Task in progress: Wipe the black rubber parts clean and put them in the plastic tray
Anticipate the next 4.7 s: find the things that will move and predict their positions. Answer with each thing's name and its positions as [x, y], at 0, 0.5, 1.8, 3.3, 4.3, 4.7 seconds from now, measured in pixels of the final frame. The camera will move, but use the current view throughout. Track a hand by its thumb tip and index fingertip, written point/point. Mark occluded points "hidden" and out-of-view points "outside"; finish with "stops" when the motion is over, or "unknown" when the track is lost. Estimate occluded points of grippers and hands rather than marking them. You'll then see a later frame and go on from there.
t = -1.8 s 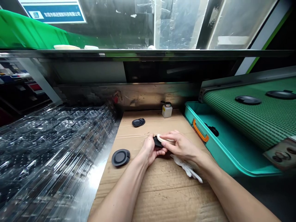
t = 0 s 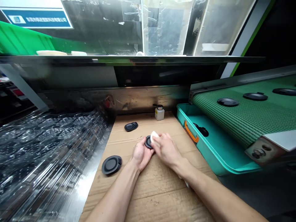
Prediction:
black round rubber part: [149, 142] [150, 143] [152, 142] [155, 143] [158, 147] [157, 151]
white half-round sponge: [154, 136] [163, 130] [159, 142] [165, 134] stops
left hand: [147, 137]/[154, 135] [146, 137]/[152, 136] [148, 136]/[153, 134] [163, 147]/[151, 127] [163, 146]/[161, 141] [165, 157]/[159, 144]
right hand: [151, 146]/[150, 142] [162, 136]/[160, 134] [158, 142]/[154, 140] [167, 132]/[166, 130] stops

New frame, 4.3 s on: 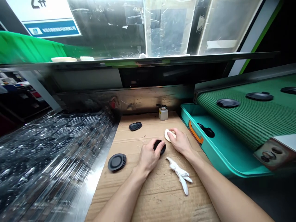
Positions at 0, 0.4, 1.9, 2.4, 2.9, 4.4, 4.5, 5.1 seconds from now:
black round rubber part: [160, 147] [159, 151] [109, 158] hidden hidden hidden hidden hidden
stack of black rubber parts: [117, 162] [117, 162] [117, 162] [120, 160] [135, 153] [144, 157] [147, 157] [145, 153]
left hand: [165, 146]/[163, 141] [166, 157]/[161, 144] [113, 166]/[118, 146] [124, 170]/[129, 153] [135, 149]/[145, 149] [138, 152]/[144, 147] [140, 152]/[146, 148] [137, 151]/[146, 147]
right hand: [169, 133]/[169, 131] [169, 134]/[169, 131] [170, 133]/[170, 131] [170, 133]/[170, 131] [171, 134]/[170, 132] [155, 152]/[152, 136] [148, 167]/[143, 145] [152, 151]/[145, 141]

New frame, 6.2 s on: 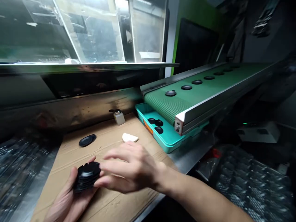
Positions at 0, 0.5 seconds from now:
left hand: [82, 172]/[90, 162] [100, 185]/[113, 176]
right hand: [106, 188]/[107, 173] [208, 158]/[208, 153]

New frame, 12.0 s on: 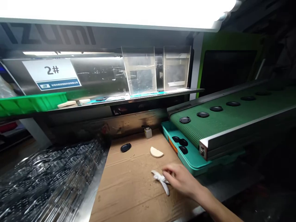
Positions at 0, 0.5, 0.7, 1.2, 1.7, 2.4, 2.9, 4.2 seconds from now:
white half-round sponge: [156, 152] [155, 149] [154, 148] [153, 146] [138, 152] [141, 150] [138, 155] [139, 158]
black round rubber part: [185, 120] [185, 120] [185, 118] [141, 156] [136, 161] [137, 159] [135, 161] hidden
right hand: [164, 172]/[162, 175] [152, 149]/[153, 145] [153, 150]/[153, 146] [152, 148]/[151, 144] [136, 159]/[135, 153] [139, 159]/[137, 155] [137, 162]/[135, 157] [140, 157]/[142, 153]

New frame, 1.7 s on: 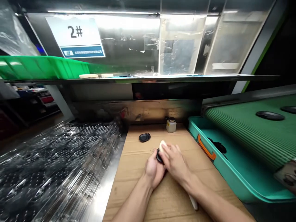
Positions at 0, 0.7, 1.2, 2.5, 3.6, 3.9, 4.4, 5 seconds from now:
white half-round sponge: [163, 146] [167, 145] [162, 150] [163, 154] [179, 148] stops
black round rubber part: [160, 157] [161, 154] [157, 156] hidden [160, 155] [158, 153] [158, 154] [168, 162]
left hand: [158, 149]/[164, 146] [158, 148]/[163, 146] [159, 149]/[164, 146] [161, 149]/[167, 145] [155, 149]/[167, 149] [163, 154]/[160, 143] [160, 159]/[159, 144] [172, 164]/[165, 145]
right hand: [162, 156]/[159, 147] [165, 156]/[162, 150] [163, 159]/[160, 151] [166, 153]/[168, 148] [178, 147]/[181, 145] stops

